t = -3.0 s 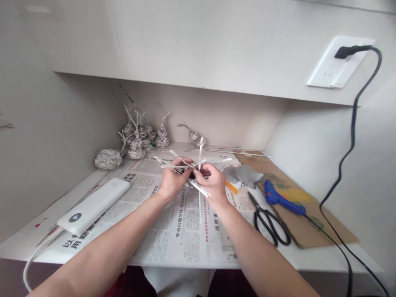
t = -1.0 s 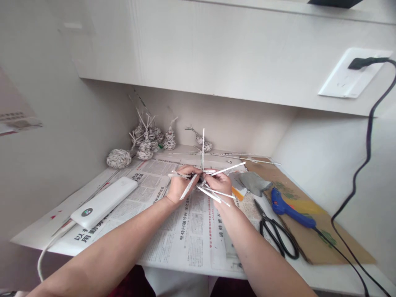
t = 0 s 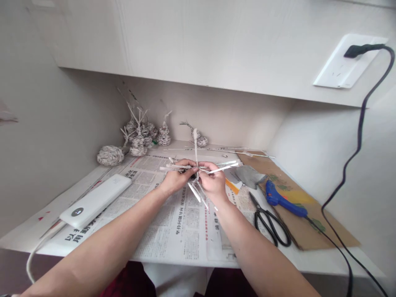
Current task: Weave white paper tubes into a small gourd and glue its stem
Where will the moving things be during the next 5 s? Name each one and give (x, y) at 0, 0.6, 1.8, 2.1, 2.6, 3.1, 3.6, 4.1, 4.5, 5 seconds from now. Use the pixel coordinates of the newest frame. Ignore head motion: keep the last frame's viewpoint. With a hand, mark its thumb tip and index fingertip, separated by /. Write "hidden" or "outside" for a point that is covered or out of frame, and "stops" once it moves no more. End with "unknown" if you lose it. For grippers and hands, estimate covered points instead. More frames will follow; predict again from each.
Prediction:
left hand: (198, 168)/(197, 168) (194, 165)/(193, 167) (191, 169)/(195, 171) (189, 164)/(186, 164) (188, 165)/(185, 163) (192, 168)/(189, 166) (191, 165)/(189, 164) (191, 166)/(191, 161) (192, 169)/(192, 162) (188, 166)/(190, 163)
right hand: (199, 170)/(198, 165) (197, 170)/(198, 171) (201, 174)/(196, 171) (199, 170)/(196, 161) (193, 174)/(193, 165) (186, 178)/(190, 167) (190, 173)/(192, 166) (196, 168)/(202, 162) (197, 168)/(199, 168) (194, 167)/(197, 171)

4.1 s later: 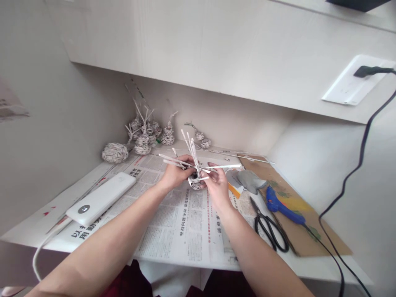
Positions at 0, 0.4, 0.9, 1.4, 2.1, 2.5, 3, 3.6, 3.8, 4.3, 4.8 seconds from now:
left hand: (197, 169)/(197, 164) (198, 172)/(198, 165) (194, 168)/(196, 166) (193, 170)/(196, 168) (191, 168)/(194, 166) (192, 169)/(194, 166) (196, 171)/(199, 170) (198, 169)/(199, 165) (198, 175)/(203, 164) (199, 171)/(201, 166) (200, 173)/(203, 171)
right hand: (202, 171)/(207, 166) (203, 171)/(205, 172) (201, 170)/(203, 174) (202, 173)/(205, 175) (200, 172)/(198, 173) (203, 172)/(202, 167) (203, 171)/(202, 171) (202, 170)/(207, 172) (206, 168)/(210, 170) (205, 170)/(209, 171) (203, 173)/(206, 171)

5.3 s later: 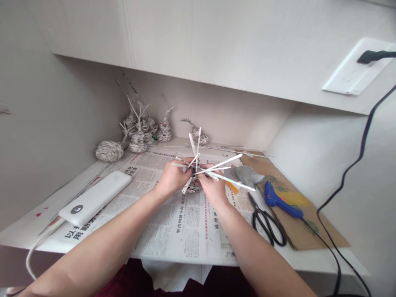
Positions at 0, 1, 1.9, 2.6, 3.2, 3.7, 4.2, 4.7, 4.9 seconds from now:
left hand: (191, 168)/(198, 162) (197, 170)/(198, 163) (194, 168)/(196, 166) (191, 168)/(195, 163) (195, 170)/(196, 169) (199, 166)/(199, 169) (196, 166)/(198, 166) (193, 171)/(197, 164) (194, 170)/(196, 163)
right hand: (197, 169)/(200, 169) (199, 169)/(201, 169) (198, 168)/(202, 168) (201, 168)/(203, 167) (209, 161)/(207, 164) (212, 160)/(213, 160) (198, 170)/(198, 168) (200, 169)/(207, 165) (199, 169)/(204, 170)

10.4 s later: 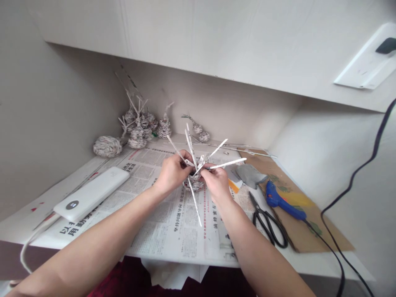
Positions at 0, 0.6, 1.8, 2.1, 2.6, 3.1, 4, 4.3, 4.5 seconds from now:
left hand: (191, 168)/(193, 163) (195, 169)/(193, 165) (196, 166)/(190, 167) (194, 165)/(191, 168) (196, 168)/(193, 170) (196, 167)/(190, 170) (194, 167)/(192, 171) stops
right hand: (200, 169)/(199, 167) (196, 169)/(196, 166) (195, 180)/(204, 164) (199, 167)/(203, 167) (205, 168)/(203, 169) (201, 167)/(205, 160) (206, 159)/(204, 164) (200, 166)/(198, 166) (200, 166)/(200, 165)

